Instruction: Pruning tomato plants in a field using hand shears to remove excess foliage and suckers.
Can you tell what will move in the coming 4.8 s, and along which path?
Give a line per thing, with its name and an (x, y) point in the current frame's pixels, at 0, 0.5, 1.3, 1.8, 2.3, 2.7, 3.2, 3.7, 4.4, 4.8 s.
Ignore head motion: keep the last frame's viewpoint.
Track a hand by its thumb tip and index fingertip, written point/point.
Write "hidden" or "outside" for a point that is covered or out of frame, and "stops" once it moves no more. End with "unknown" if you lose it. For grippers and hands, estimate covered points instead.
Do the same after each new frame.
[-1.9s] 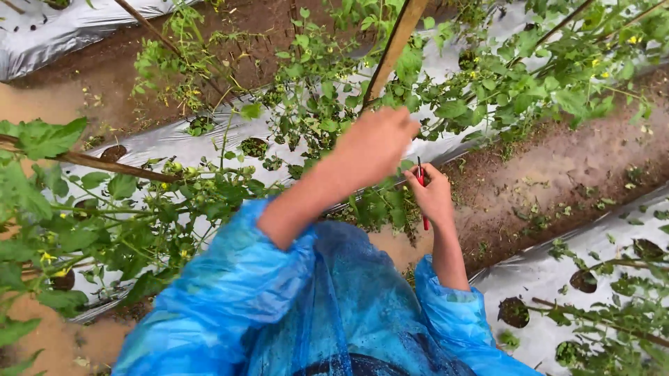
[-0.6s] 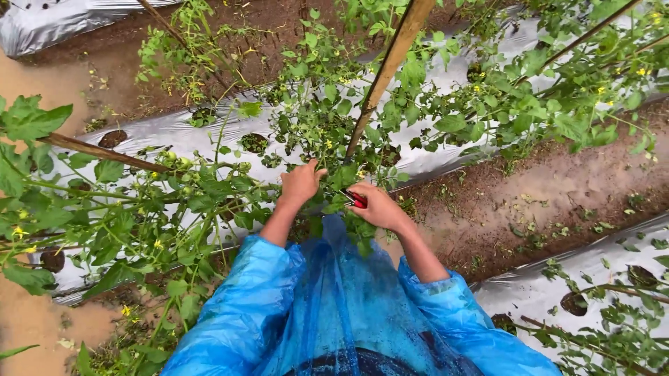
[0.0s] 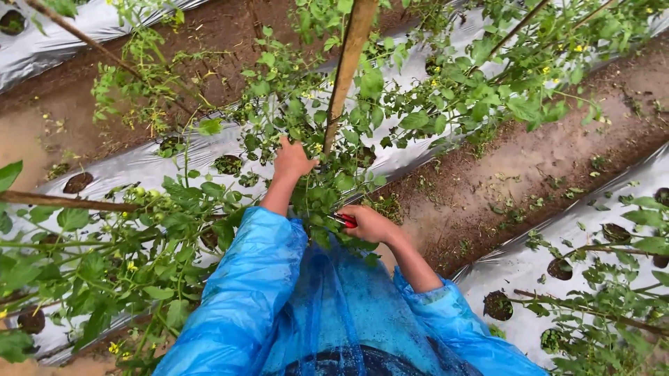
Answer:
red-handled pruning shears: (346, 220) (346, 225) (342, 221) (342, 221) (359, 193) (339, 164) (337, 174) hidden hidden hidden
left hand: (319, 162)/(296, 145) (294, 179)/(299, 155) (303, 174)/(312, 148) (303, 169)/(310, 146) (286, 187)/(287, 163) (296, 179)/(297, 160) (302, 171)/(303, 161) (298, 180)/(301, 164) (309, 168)/(302, 185) (310, 176)/(310, 173)
right hand: (345, 232)/(337, 221) (345, 238)/(336, 226) (341, 233)/(333, 220) (341, 232)/(333, 219) (346, 196)/(345, 184) (327, 172)/(330, 158) (337, 186)/(331, 172) (324, 189)/(321, 173) (330, 202)/(331, 185) (332, 200)/(327, 183)

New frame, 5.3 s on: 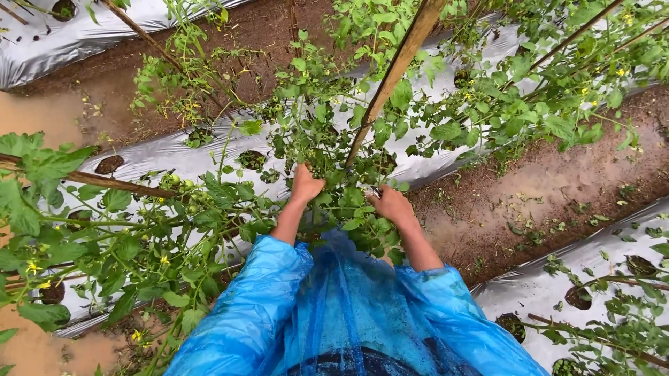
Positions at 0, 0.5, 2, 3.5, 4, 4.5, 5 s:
red-handled pruning shears: hidden (391, 183) (390, 237) (388, 245) (368, 190) (339, 176) (345, 172)
left hand: (325, 183)/(309, 166) (315, 148)/(302, 145) (317, 172)/(312, 165) (310, 169)/(307, 176) (316, 168)/(311, 163) (315, 172)/(309, 159) (320, 179)/(310, 161)
right hand: (365, 199)/(377, 195) (375, 185)/(386, 179) (439, 214)/(426, 228) (448, 235)/(436, 228) (346, 178)/(350, 178) (333, 177)/(338, 183) (338, 177)/(347, 173)

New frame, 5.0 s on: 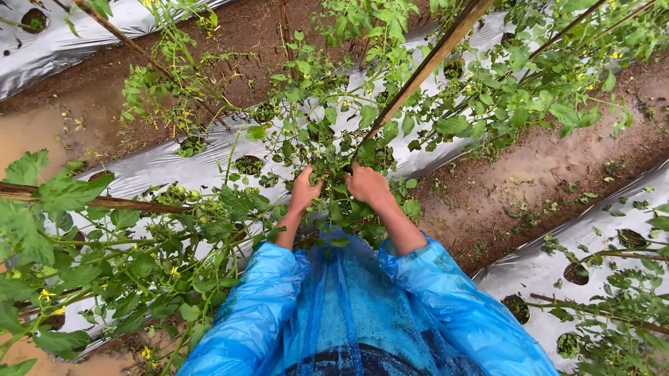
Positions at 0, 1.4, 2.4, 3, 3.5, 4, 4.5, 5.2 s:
red-handled pruning shears: (349, 172) (344, 178) hidden hidden hidden (331, 175) (332, 185) (347, 197)
left hand: (322, 180)/(310, 163) (323, 177)/(319, 167) (313, 175)/(300, 161) (314, 179)/(306, 165) (313, 175)/(303, 166) (312, 175)/(302, 169) (315, 178)/(308, 184) (306, 181)/(289, 157)
right hand: (342, 178)/(350, 173) (341, 182)/(346, 189) (323, 186)/(334, 192) (328, 178)/(337, 187) (328, 182)/(334, 192) (327, 179)/(333, 179) (330, 187)/(334, 187) (330, 179)/(335, 193)

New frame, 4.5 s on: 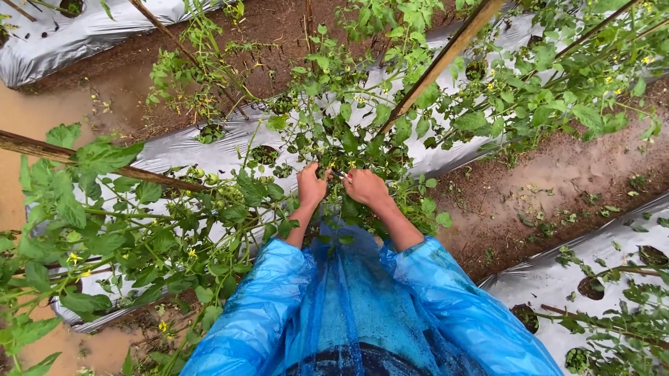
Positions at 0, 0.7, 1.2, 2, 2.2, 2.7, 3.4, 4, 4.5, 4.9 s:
red-handled pruning shears: (347, 179) (361, 192) (369, 201) (372, 195) (373, 193) (374, 188) (452, 210) (417, 200) (402, 184) (408, 199)
left hand: (330, 171)/(323, 176) (321, 173)/(306, 148) (336, 165)/(333, 167) (337, 171)/(334, 175) (340, 172)/(338, 178) (340, 181)/(337, 183) (417, 186)/(411, 176) (357, 197)/(337, 205) (363, 217)/(360, 210) (378, 208)/(374, 193)
right hand: (344, 181)/(349, 181) (345, 173)/(349, 187) (351, 178)/(352, 187) (350, 170)/(354, 178) (344, 175)/(351, 184) (355, 162)/(358, 172) (445, 181)/(444, 186) (406, 177)/(403, 179) (388, 166)/(384, 162) (396, 186)/(389, 182)

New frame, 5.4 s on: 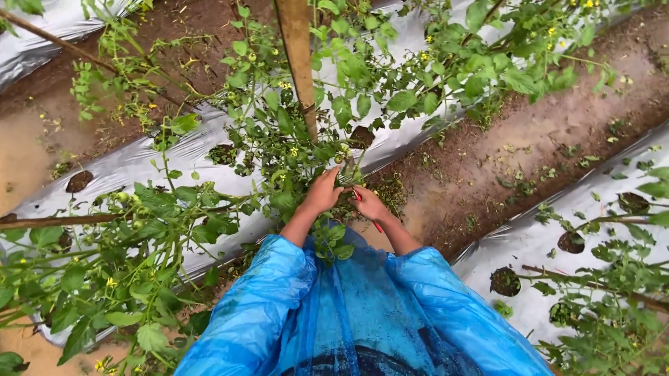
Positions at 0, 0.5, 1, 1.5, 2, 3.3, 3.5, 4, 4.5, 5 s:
red-handled pruning shears: (362, 203) (363, 190) hidden hidden hidden (376, 213) (376, 213) (387, 209) (377, 214) (368, 195)
left hand: (342, 186)/(338, 166) (352, 183)/(356, 177) (354, 181)/(352, 180) (357, 183)/(355, 182) (358, 180)/(356, 180) (356, 179)/(356, 179) (360, 180)/(358, 180) (351, 174)/(350, 172) (336, 187)/(323, 171) (327, 205)/(327, 201)
right hand: (348, 199)/(343, 192) (358, 198)/(362, 199) (364, 181)/(371, 182) (361, 178)/(368, 185) (369, 176)/(370, 196) (363, 181)/(363, 204) (363, 181)/(362, 203) (378, 174)/(373, 193) (367, 190)/(370, 191) (353, 169)/(356, 172)

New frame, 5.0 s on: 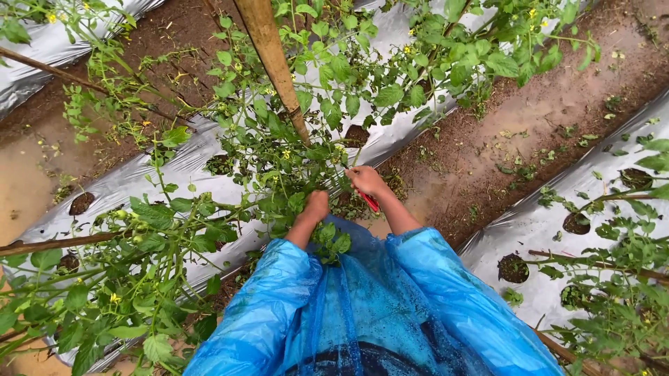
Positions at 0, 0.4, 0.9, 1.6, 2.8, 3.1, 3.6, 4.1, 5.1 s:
red-handled pruning shears: (365, 195) (370, 192) (372, 194) (380, 186) (358, 166) (346, 170) hidden hidden hidden
left hand: (326, 209)/(326, 204) (336, 205)/(338, 207) (339, 207)/(341, 210) (338, 213)/(339, 212) (334, 209)/(335, 207) (295, 183)/(296, 176) (306, 212)/(289, 187) (296, 216)/(291, 185) (288, 209)/(279, 176)
right hand: (347, 171)/(350, 173) (350, 175)/(356, 184) (356, 178)/(359, 186) (365, 166)/(363, 176) (353, 162)/(355, 164) (332, 171)/(337, 172) (314, 185)/(322, 183) (295, 174)/(316, 175) (291, 182)/(310, 184)

